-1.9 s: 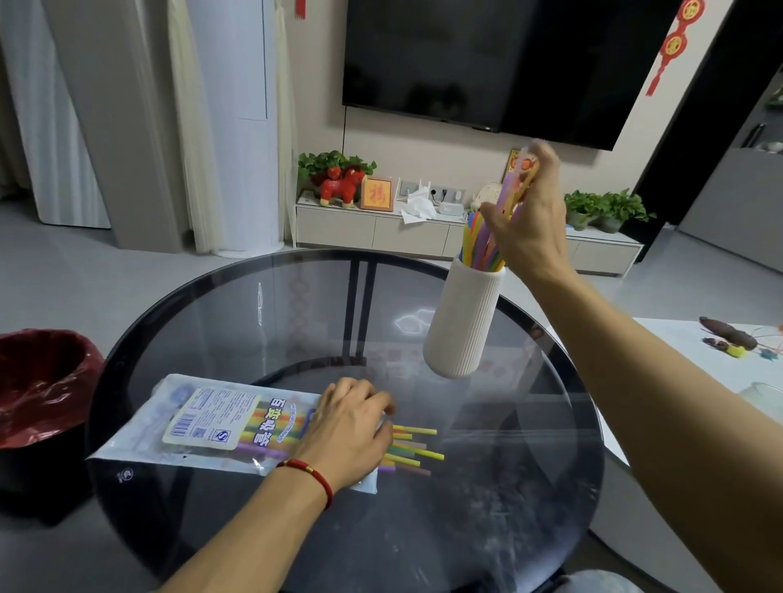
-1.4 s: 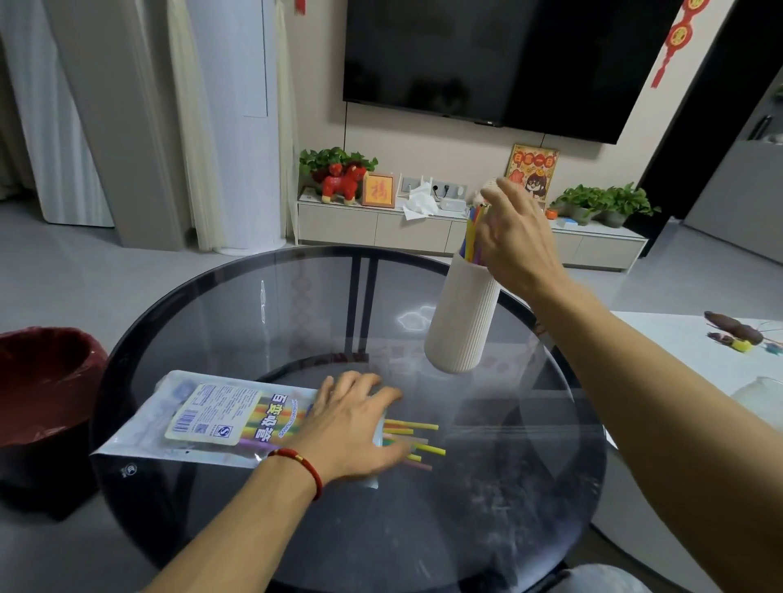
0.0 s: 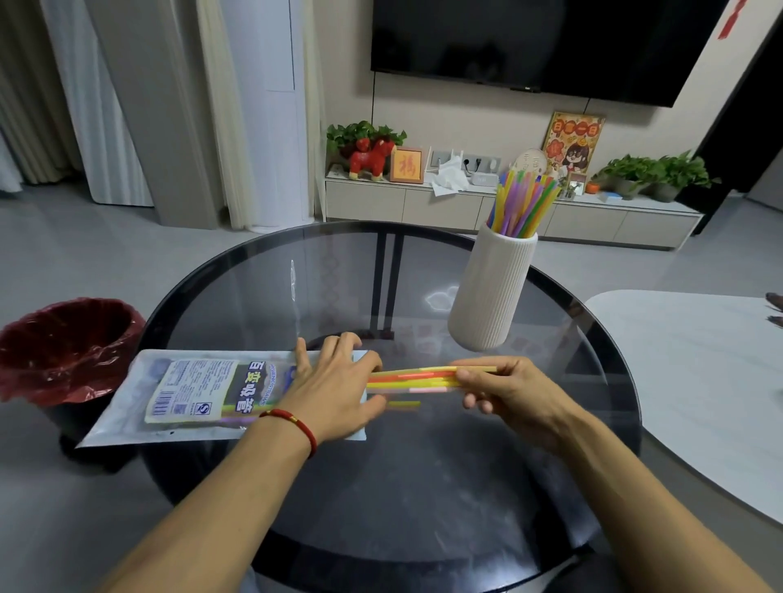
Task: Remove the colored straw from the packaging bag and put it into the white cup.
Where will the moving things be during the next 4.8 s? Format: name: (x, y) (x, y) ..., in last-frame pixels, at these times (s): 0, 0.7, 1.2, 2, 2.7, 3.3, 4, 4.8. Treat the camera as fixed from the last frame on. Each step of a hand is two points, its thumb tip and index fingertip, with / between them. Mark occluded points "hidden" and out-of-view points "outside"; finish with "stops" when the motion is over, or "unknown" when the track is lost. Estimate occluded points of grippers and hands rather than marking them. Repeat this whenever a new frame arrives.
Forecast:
bunch of yellow, orange and pink straws: (416, 378) (468, 353) (523, 328) (529, 283) (508, 290) (515, 310) (542, 316) (580, 141)
left hand: (386, 392)/(379, 372) (394, 380)/(391, 380) (403, 393)/(393, 388) (418, 396)/(406, 389) (444, 382)/(443, 351) (421, 386)/(434, 371) (422, 390)/(435, 374) (423, 385)/(438, 366)
right hand: (457, 374)/(446, 370) (417, 349)/(407, 363) (461, 331)/(450, 354) (496, 312)/(485, 332) (462, 306)/(469, 337) (476, 335)/(493, 357) (490, 335)/(494, 358) (525, 189)/(522, 221)

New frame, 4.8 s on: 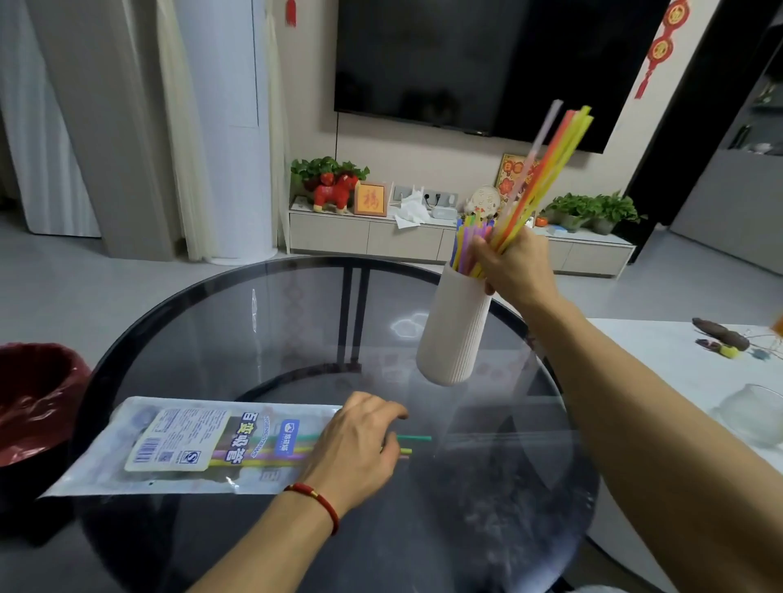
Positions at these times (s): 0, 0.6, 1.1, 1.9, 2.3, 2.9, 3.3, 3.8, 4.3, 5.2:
clear plastic straw packaging bag: (208, 447) (208, 447) (212, 446) (229, 422) (219, 432) (196, 463) (204, 462) (214, 458) (235, 449) (235, 449)
bunch of yellow, orange and pink straws: (529, 196) (501, 222) (476, 253) hidden hidden hidden hidden hidden hidden hidden
bunch of green, yellow and pink straws: (312, 450) (312, 450) (312, 450) (372, 436) (378, 419) (442, 388) (485, 370) (484, 348) (521, 362) (519, 189)
left hand: (395, 426)/(408, 406) (392, 427)/(405, 403) (392, 446)/(384, 389) (355, 464)/(367, 377) (348, 477)/(366, 376) (369, 418)/(357, 426) (378, 442)/(365, 429) (382, 451)/(380, 442) (396, 442)/(397, 431) (401, 429)/(407, 407)
right hand: (483, 235)/(482, 263) (494, 192)/(500, 211) (475, 230)/(479, 213) (383, 403)/(386, 428) (393, 412)/(391, 419) (514, 361)/(451, 366) (425, 362)/(421, 385) (440, 358)/(446, 374) (462, 355)/(460, 381) (486, 240)/(485, 257)

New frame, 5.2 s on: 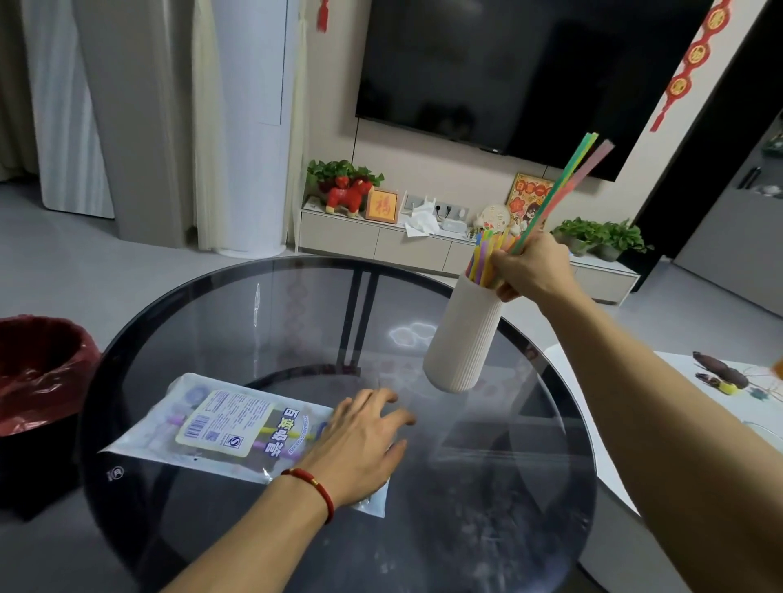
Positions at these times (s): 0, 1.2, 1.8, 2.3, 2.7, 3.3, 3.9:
clear plastic straw packaging bag: (251, 434) (251, 434) (251, 434) (258, 434) (264, 429) (269, 319) (251, 397)
bunch of green, yellow and pink straws: (544, 210) (530, 232) (511, 254) hidden hidden hidden hidden
pair of yellow and purple straws: (267, 437) (267, 437) (267, 437) (267, 437) (267, 437) (300, 384) (444, 402)
left hand: (406, 433)/(412, 413) (401, 436)/(413, 414) (400, 437)/(411, 415) (390, 498)/(377, 396) (357, 470)/(376, 373) (344, 414)/(412, 361) (282, 448)/(346, 363)
right hand: (503, 257)/(500, 272) (504, 233)/(519, 233) (523, 218)/(572, 160) (478, 288)/(471, 275) (423, 399)/(411, 419) (390, 412)/(362, 431) (481, 380)/(475, 382)

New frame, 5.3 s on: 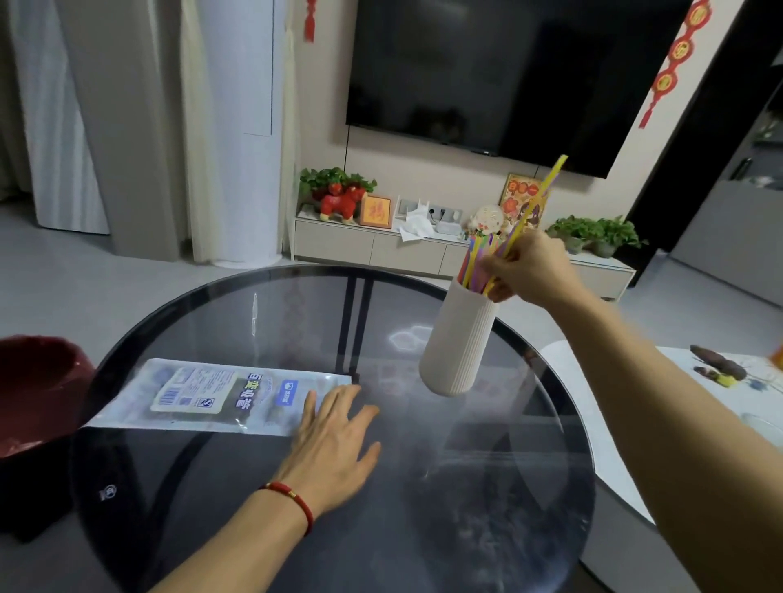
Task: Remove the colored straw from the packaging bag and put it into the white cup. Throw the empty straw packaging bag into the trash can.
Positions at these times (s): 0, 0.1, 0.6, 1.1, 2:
clear plastic straw packaging bag: (226, 397) (226, 397) (226, 397) (226, 397) (103, 383)
pair of yellow and purple straws: (520, 226) (507, 223) (499, 248) (477, 262) hidden
left hand: (378, 437)/(377, 401) (378, 439)/(378, 403) (373, 436)/(375, 399) (364, 448)/(353, 388) (62, 429)/(84, 421)
right hand: (485, 255)/(493, 275) (471, 263)/(488, 279) (505, 219)/(559, 147) (472, 257)/(483, 229) (173, 391)/(165, 412)

